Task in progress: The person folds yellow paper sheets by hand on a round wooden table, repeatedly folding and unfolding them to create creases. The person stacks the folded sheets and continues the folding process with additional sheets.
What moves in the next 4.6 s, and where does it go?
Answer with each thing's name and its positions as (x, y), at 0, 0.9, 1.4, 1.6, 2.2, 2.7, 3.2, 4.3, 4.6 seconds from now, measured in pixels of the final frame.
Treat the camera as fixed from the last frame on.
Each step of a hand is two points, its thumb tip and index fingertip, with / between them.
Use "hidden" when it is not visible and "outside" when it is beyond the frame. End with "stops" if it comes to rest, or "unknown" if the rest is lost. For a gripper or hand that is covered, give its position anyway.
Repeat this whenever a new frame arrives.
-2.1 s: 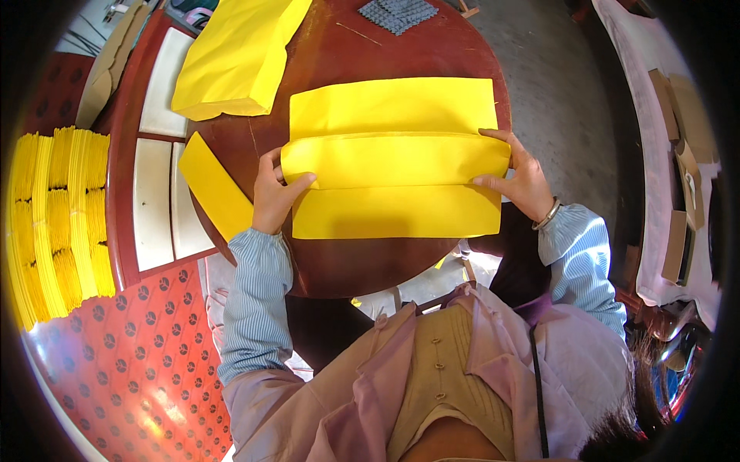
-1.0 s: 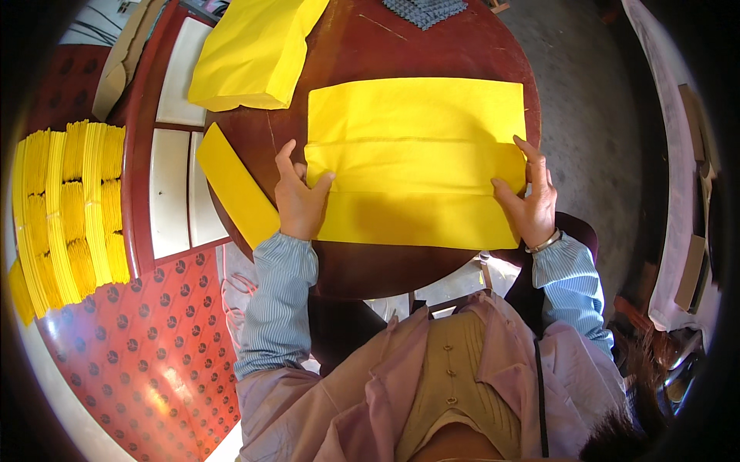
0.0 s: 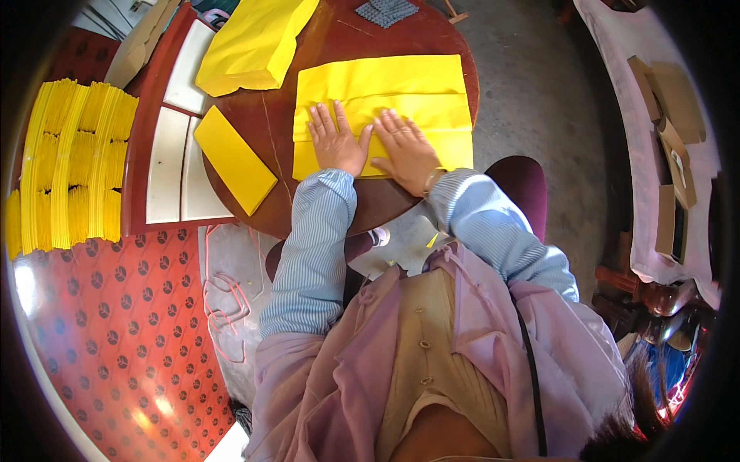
folded yellow paper sheets: (382, 117) (379, 114) (391, 136) (362, 139) (375, 135) (378, 139) (378, 139) (373, 126) (372, 128)
left hand: (366, 126)/(332, 101) (342, 128)/(336, 128) (337, 123)/(341, 103) (337, 113)/(354, 99) (392, 120)/(398, 99) (403, 136)/(407, 112) (326, 182)/(332, 160) (313, 166)/(280, 155) (309, 168)/(280, 155)
right hand: (374, 158)/(379, 120) (432, 143)/(439, 112) (438, 100)/(437, 71) (419, 93)/(431, 56) (454, 112)/(456, 93) (459, 127)/(444, 112) (459, 136)/(441, 123) (453, 110)/(459, 76) (456, 110)/(464, 81)

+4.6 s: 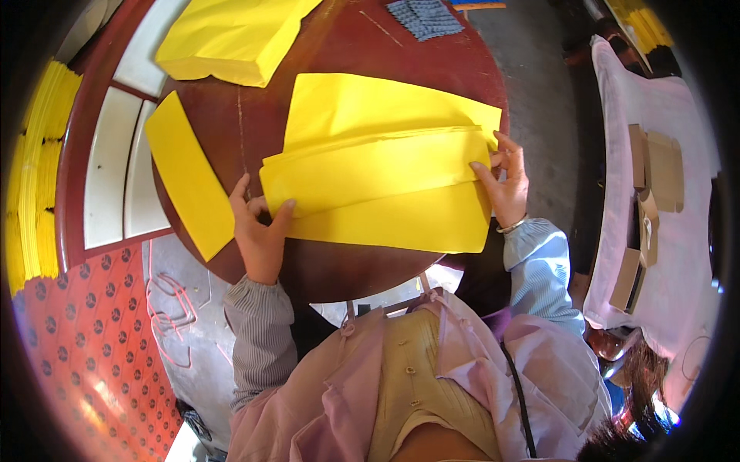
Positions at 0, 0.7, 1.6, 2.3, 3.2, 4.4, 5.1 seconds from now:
left hand: (288, 204)/(251, 179) (289, 200)/(254, 176) (314, 193)/(317, 162) (357, 168)/(318, 133) (341, 189)/(327, 199) (338, 194)/(336, 175) (322, 221)/(321, 204)
right hand: (473, 165)/(492, 136) (478, 168)/(480, 151) (477, 165)/(474, 153) (426, 163)/(437, 123) (409, 183)/(405, 173) (427, 178)/(429, 173) (412, 204)/(413, 192)

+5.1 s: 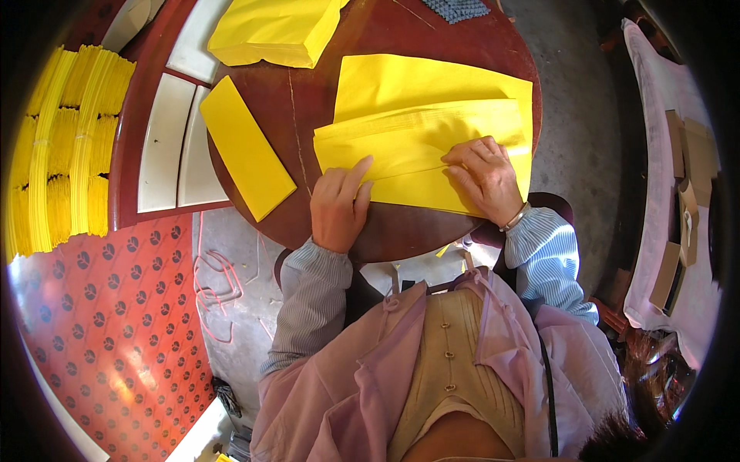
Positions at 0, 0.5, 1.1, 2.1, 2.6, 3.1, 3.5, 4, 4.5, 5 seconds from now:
left hand: (368, 185)/(368, 168) (380, 170)/(376, 158) (365, 172)/(362, 159) (374, 189)/(382, 172) (402, 164)/(388, 147) (389, 187)/(386, 176) (376, 184)/(371, 168) (391, 178)/(404, 159) (369, 192)/(377, 176) (369, 170)/(355, 150)
right hand: (452, 169)/(452, 159) (408, 167)/(404, 154) (467, 158)/(468, 141) (502, 167)/(501, 156) (508, 156)/(509, 150) (483, 172)/(483, 159) (503, 164)/(503, 151) (510, 158)/(510, 147) (459, 171)/(457, 159) (476, 166)/(474, 152)

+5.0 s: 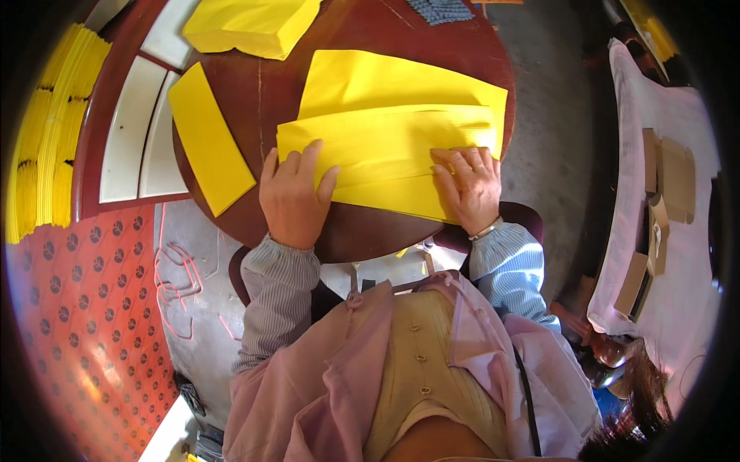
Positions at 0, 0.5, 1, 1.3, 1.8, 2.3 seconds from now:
left hand: (331, 168)/(318, 147) (385, 147)/(367, 102) (385, 153)/(366, 107) (381, 151)/(366, 109) (369, 152)/(324, 110) (355, 150)/(310, 113)
right hand: (442, 169)/(440, 155) (436, 169)/(437, 151) (462, 168)/(467, 148) (358, 167)/(367, 118) (432, 134)/(458, 98) (450, 123)/(457, 97)

